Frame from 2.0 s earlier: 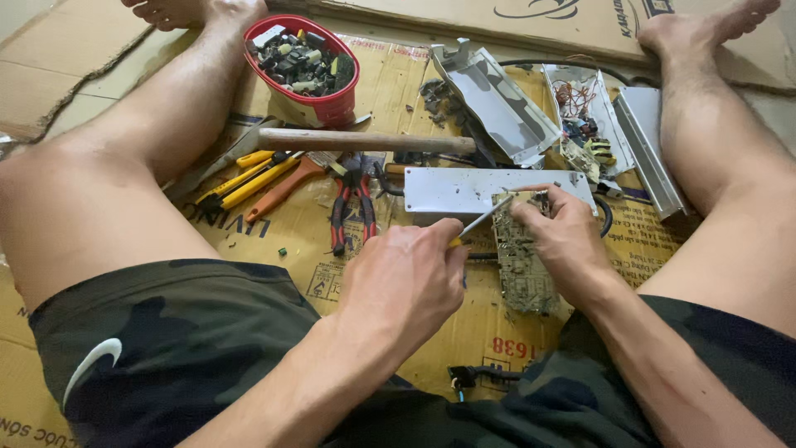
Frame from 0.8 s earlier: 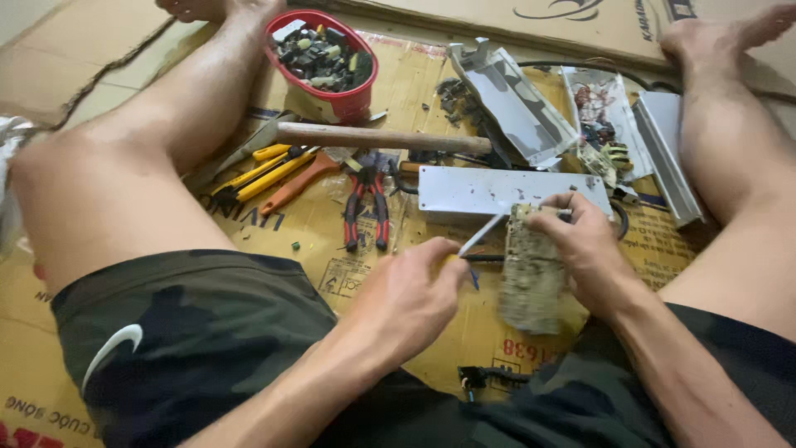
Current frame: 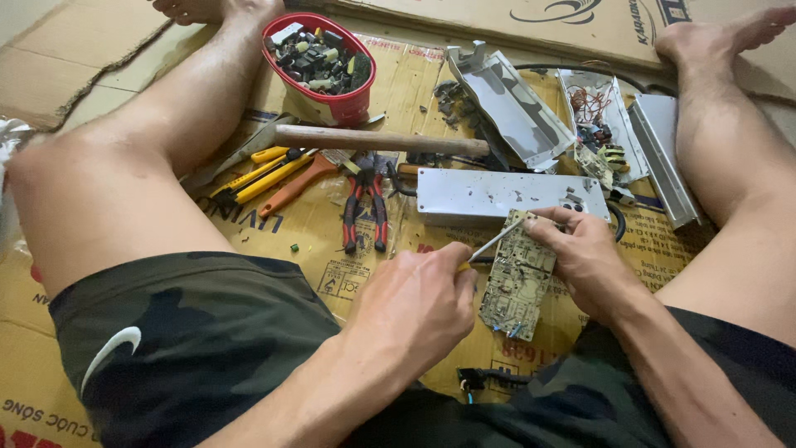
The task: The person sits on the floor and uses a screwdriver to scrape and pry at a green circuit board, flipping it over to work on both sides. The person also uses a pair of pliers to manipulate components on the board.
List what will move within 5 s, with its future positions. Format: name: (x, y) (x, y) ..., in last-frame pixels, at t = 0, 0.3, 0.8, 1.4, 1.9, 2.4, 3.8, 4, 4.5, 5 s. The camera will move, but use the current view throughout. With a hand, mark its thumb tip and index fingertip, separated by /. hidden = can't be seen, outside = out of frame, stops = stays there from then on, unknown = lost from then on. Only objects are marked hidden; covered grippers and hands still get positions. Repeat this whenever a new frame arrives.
yellow and red screwdriver: (463, 265) (468, 249) (462, 251) (470, 261) (471, 249) (467, 236) (453, 252) (455, 262) stops
green and beige circuit board: (519, 275) (523, 265) (529, 264) (533, 262) (530, 260) (529, 261) (530, 262) (532, 261) (526, 260) (523, 263)
left hand: (469, 268)/(459, 289) (452, 266)/(453, 272) (465, 255)/(461, 251) (482, 264)/(472, 271) (478, 252)/(458, 270) (468, 238)/(461, 254) (457, 252)/(457, 244) (454, 267)/(458, 253) (467, 268)/(463, 277) (466, 266)/(466, 277)
right hand: (526, 225)/(527, 215) (528, 217)/(523, 209) (523, 210)/(517, 204) (531, 213)/(529, 202) (529, 208)/(525, 206) (530, 212)/(521, 207) (530, 215)/(531, 201) (525, 215)/(541, 206) (524, 216)/(536, 194) (517, 221)/(528, 214)

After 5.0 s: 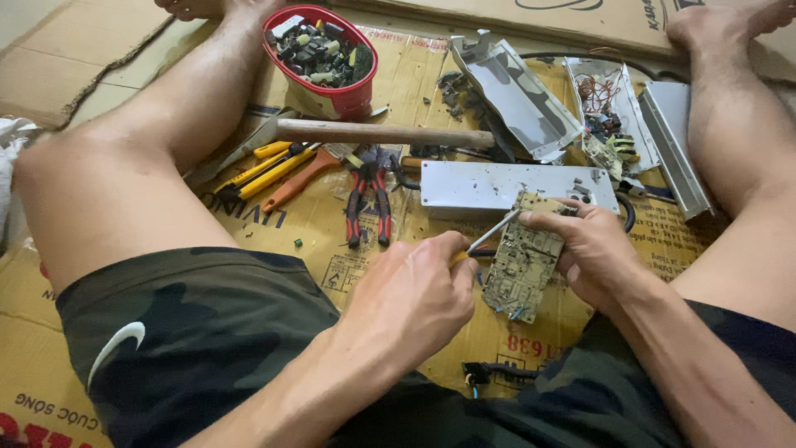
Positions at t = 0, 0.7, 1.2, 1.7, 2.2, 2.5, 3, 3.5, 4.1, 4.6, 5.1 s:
yellow and red screwdriver: (459, 258) (457, 258) (453, 239) (454, 233) (448, 251) (451, 249) (454, 248) (455, 233) (446, 260) (443, 245) (452, 249)
green and beige circuit board: (527, 256) (525, 258) (525, 254) (531, 257) (537, 262) (534, 265) (536, 267) (537, 263) (531, 265) (529, 248) (534, 235)
left hand: (468, 259)/(468, 271) (465, 259)/(459, 278) (440, 249)/(442, 259) (430, 256)/(445, 249) (454, 256)/(439, 277) (457, 255)/(442, 275) (455, 253)/(449, 277) (435, 254)/(446, 251) (456, 265)/(454, 252) (450, 247)/(452, 231) (462, 257)/(441, 256)
right hand: (521, 214)/(533, 207) (517, 217)/(531, 209) (513, 218)/(525, 189) (512, 214)/(528, 194) (518, 228)/(529, 196) (517, 225)/(526, 207) (517, 230)/(525, 203) (517, 220)/(525, 197) (513, 221)/(519, 216) (522, 204)/(545, 189) (534, 204)/(542, 191)

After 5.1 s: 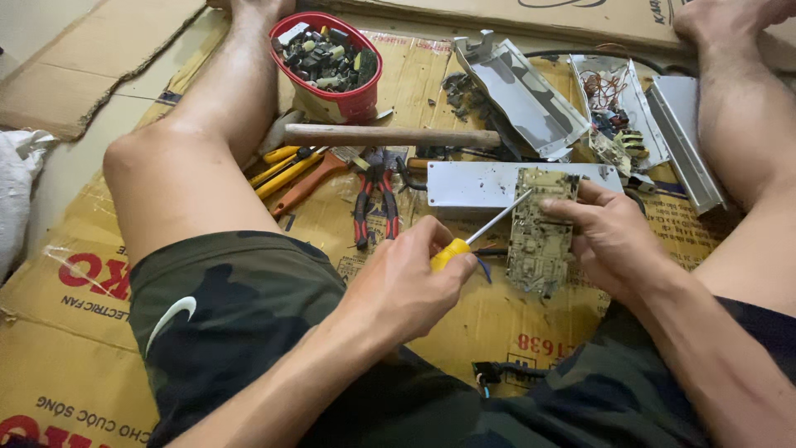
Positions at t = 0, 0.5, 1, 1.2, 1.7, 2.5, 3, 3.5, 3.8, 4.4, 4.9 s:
yellow and red screwdriver: (459, 248) (453, 234) (461, 221) (467, 220) (470, 219) (468, 218) (466, 208) (463, 211) (470, 224) (454, 233) (455, 228)
green and beige circuit board: (542, 233) (535, 240) (532, 241) (532, 241) (533, 243) (534, 242) (532, 240) (538, 252) stops
left hand: (469, 255)/(449, 255) (459, 236)/(442, 252) (468, 224)/(448, 241) (468, 228)/(457, 227) (471, 223)/(456, 230) (469, 221)/(456, 227) (458, 209)/(438, 225) (468, 216)/(443, 221) (460, 227)/(451, 241) (448, 239)/(436, 250) (453, 232)/(436, 244)
right hand: (541, 202)/(549, 189) (526, 209)/(524, 203) (539, 202)/(556, 182) (542, 203)/(542, 190) (536, 203)/(534, 190) (534, 201)/(537, 190) (530, 200)/(535, 185) (531, 209)/(537, 187) (535, 199)/(536, 200) (539, 217)/(549, 207) (529, 213)/(535, 210)

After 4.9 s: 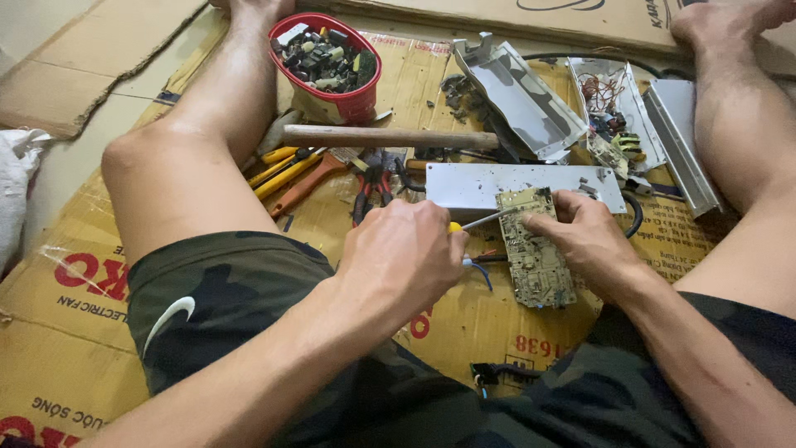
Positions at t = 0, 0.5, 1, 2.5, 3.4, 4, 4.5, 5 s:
yellow and red screwdriver: (454, 229) (458, 217) (416, 231) (429, 244) (432, 243) stops
green and beige circuit board: (536, 248) (537, 246) (537, 213) (542, 214) (540, 218) (534, 216) (537, 206) (590, 161)
left hand: (451, 233)/(435, 245) (469, 217)/(447, 230) (428, 226)/(428, 245) (438, 240)/(434, 268) (441, 241)/(434, 254) (440, 243)/(434, 253) (442, 242)/(435, 266) (440, 253)/(429, 259)
right hand: (526, 214)/(533, 211) (535, 215)/(544, 212) (565, 196)/(555, 180) (545, 209)/(570, 192) (539, 213)/(573, 189) (540, 218)/(558, 196) (552, 189)/(547, 178) (570, 143)/(593, 153)

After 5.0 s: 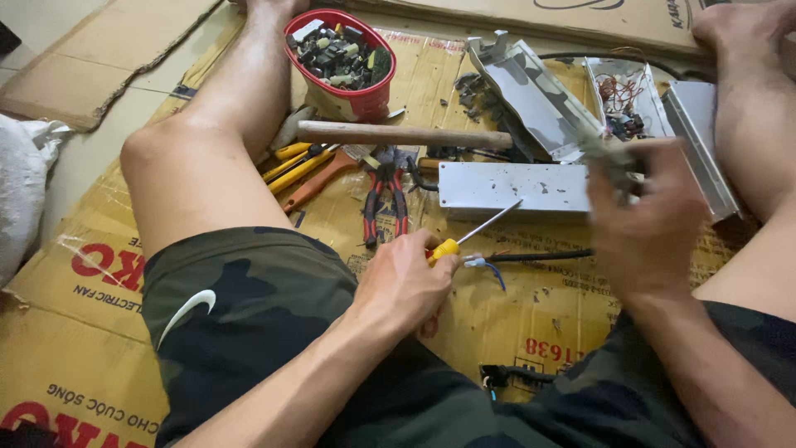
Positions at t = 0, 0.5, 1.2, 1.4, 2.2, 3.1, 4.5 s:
yellow and red screwdriver: (448, 249) (445, 238) (432, 222) (433, 224) (439, 231) (456, 273) (402, 243)
green and beige circuit board: (609, 164) (540, 199) (531, 186) (543, 191) (540, 197) (539, 185) (531, 187)
left hand: (452, 254)/(440, 260) (449, 244)/(439, 246) (438, 227)/(433, 230) (437, 229)/(432, 233) (443, 234)/(435, 239) (437, 269)/(436, 275) (368, 203)/(384, 194)
right hand: (589, 145)/(613, 157) (569, 211)/(567, 156) (524, 206)/(537, 214) (547, 208)/(557, 208) (538, 218)/(548, 216) (544, 211)/(562, 181) (546, 214)/(558, 183)

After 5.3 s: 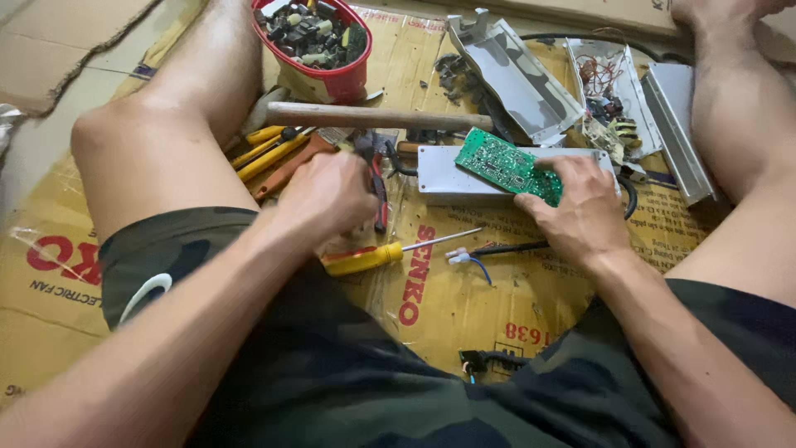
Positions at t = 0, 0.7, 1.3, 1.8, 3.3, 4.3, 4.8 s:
yellow and red screwdriver: (389, 253) (389, 253) (398, 239) (325, 230) (318, 234) stops
green and beige circuit board: (512, 168) (491, 170) (490, 173) (486, 176) stops
left hand: (363, 202)/(365, 203) (464, 226)/(463, 163) (403, 246)/(405, 241) (350, 185)/(353, 190) (398, 164)/(396, 162) (467, 213)/(476, 211) (461, 208)/(471, 208)
right hand: (525, 195)/(539, 166) (508, 198)/(514, 165) (518, 194)/(525, 171) (473, 272)/(476, 258) (484, 201)/(506, 158) (489, 205)/(504, 164) (495, 203)/(505, 161)

